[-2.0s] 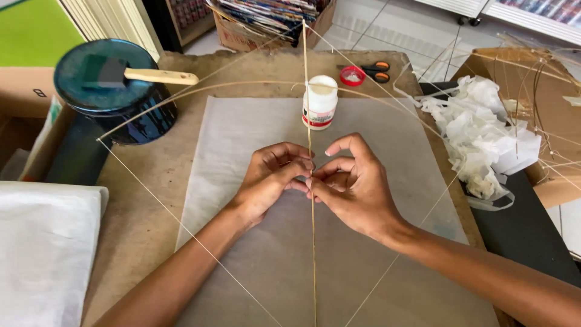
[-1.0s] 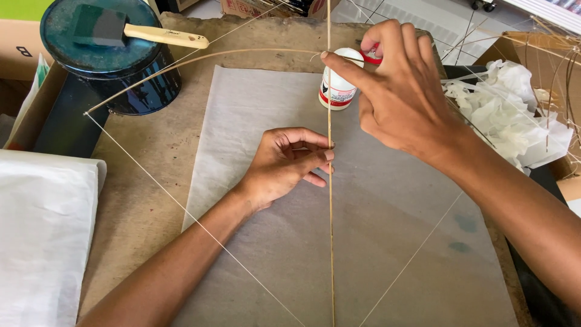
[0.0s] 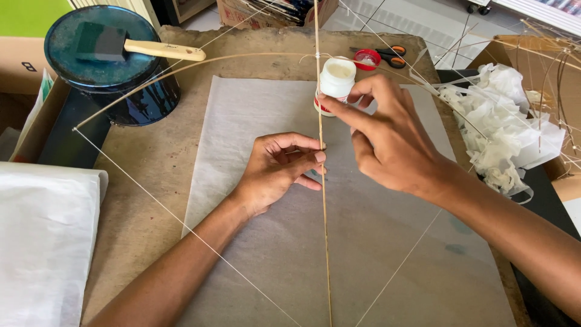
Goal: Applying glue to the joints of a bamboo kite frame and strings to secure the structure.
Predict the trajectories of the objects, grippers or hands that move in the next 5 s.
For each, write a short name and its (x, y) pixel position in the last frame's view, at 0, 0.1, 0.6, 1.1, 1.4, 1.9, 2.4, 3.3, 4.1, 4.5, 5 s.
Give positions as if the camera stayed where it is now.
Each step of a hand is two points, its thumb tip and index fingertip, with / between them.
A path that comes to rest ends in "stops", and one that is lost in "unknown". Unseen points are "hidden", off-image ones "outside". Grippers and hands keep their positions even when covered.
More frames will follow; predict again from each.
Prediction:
bamboo kite frame with strings: (321, 144) (321, 144) (322, 144) (321, 143) (322, 143) (321, 142) (323, 142) (321, 140) (325, 136) (317, 125) (303, 112)
left hand: (324, 158)/(325, 150) (324, 158)/(324, 149) (324, 158)/(324, 150) (323, 157)/(325, 149) (323, 157)/(326, 150) (323, 157)/(324, 150) (325, 153)/(327, 145) (325, 151)/(324, 142) (329, 157)/(329, 144) (320, 146)/(321, 135) (307, 132)/(309, 121)
right hand: (368, 129)/(323, 102) (364, 137)/(319, 109) (362, 138)/(321, 120) (362, 147)/(319, 131) (362, 149)/(322, 130) (362, 148)/(323, 134) (339, 136)/(334, 117) (329, 180)/(340, 141) (329, 175)/(343, 136) (326, 181)/(340, 136) (320, 142)/(327, 107)

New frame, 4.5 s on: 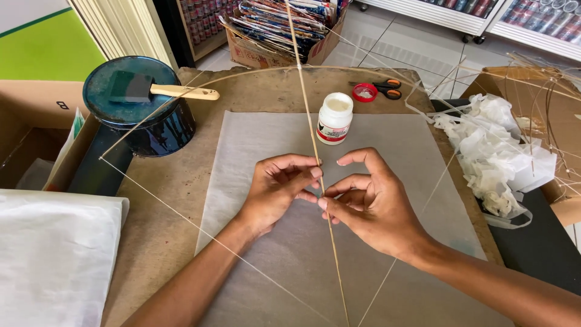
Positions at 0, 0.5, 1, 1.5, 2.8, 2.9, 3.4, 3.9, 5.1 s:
bamboo kite frame with strings: (316, 154) (303, 143) (310, 142) (311, 145) (313, 141) stops
left hand: (320, 174)/(321, 163) (308, 160)/(309, 151) (315, 167)/(317, 154) (316, 173)/(317, 154) stops
right hand: (325, 205)/(337, 164) (319, 170)/(325, 139) (333, 127)/(339, 102) (325, 132)/(331, 108) (336, 148)/(316, 132) (336, 149)/(315, 131) (339, 144)/(316, 123) (335, 139)/(312, 120) (352, 149)/(308, 124)

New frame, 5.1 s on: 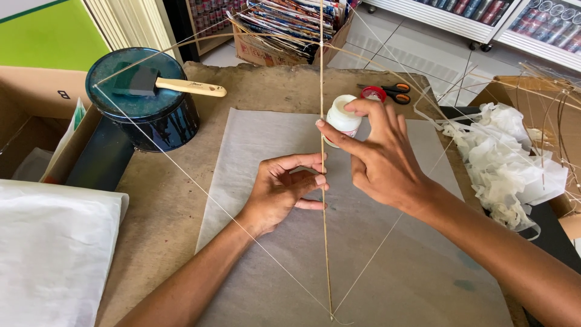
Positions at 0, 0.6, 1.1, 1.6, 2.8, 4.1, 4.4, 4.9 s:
left hand: (326, 180)/(327, 159) (326, 179)/(325, 163) (326, 178)/(327, 166) (325, 176)/(326, 163) (321, 172)/(323, 162) stops
right hand: (363, 154)/(320, 126) (362, 167)/(327, 156) (352, 139)/(325, 106) (360, 166)/(329, 161) (365, 171)/(318, 143) (361, 167)/(322, 139) (359, 171)/(319, 155) (366, 143)/(320, 105)

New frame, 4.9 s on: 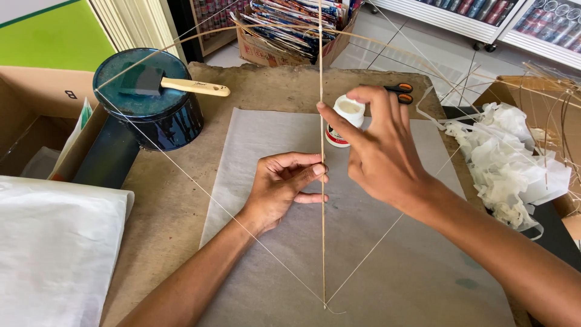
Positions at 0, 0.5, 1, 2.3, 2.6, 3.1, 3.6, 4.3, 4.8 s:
bamboo kite frame with strings: (322, 134) (323, 134) (323, 133) (325, 109) (324, 106) (328, 106) (326, 104) stops
left hand: (322, 168)/(326, 159) (322, 168)/(326, 159) (322, 168)/(326, 157) (324, 181)/(327, 155) (325, 177)/(326, 160) stops
right hand: (368, 142)/(322, 104) (368, 153)/(319, 124) (368, 175)/(323, 142) (371, 178)/(323, 139) (372, 171)/(326, 134) (371, 182)/(322, 151) (369, 170)/(330, 150) (371, 171)/(320, 139) (370, 187)/(322, 154)

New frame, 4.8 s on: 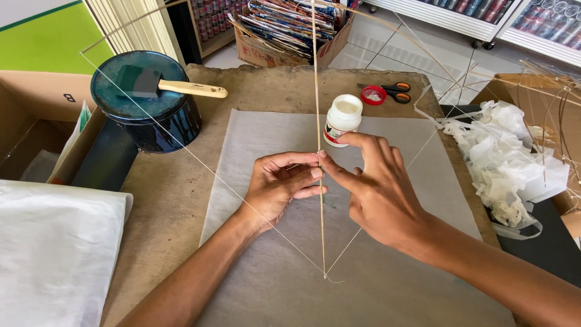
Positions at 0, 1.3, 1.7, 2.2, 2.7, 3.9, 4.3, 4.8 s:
bamboo kite frame with strings: (318, 105) (321, 105) (322, 105) (323, 98) (327, 81) (318, 76) stops
right hand: (367, 186)/(318, 154) (328, 136)/(325, 115) (327, 133)/(338, 102) (326, 128)/(341, 95) (328, 115)/(340, 83) (359, 147)/(329, 137) (360, 152)/(320, 129) (361, 161)/(324, 143)

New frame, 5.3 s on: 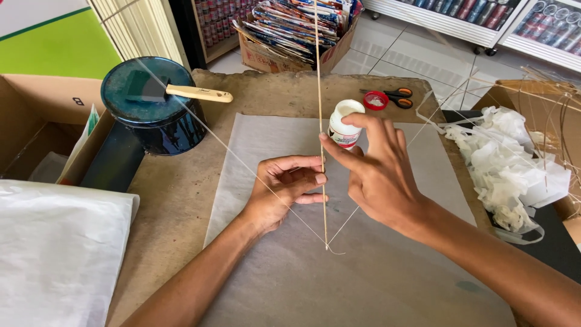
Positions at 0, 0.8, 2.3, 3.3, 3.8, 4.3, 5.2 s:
bamboo kite frame with strings: (320, 81) (320, 76) (331, 68) (329, 68) (325, 64) (326, 65) (330, 63)
left hand: (324, 181)/(323, 161) (325, 174)/(325, 158) (326, 174)/(324, 160) (325, 174)/(322, 161) (324, 174)/(321, 160) (324, 174)/(321, 161) (320, 174)/(305, 149)
right hand: (369, 168)/(320, 137) (341, 134)/(347, 114) (349, 171)/(330, 158) (363, 157)/(329, 139) (362, 157)/(330, 147) (363, 159)/(329, 141) (368, 155)/(322, 121)

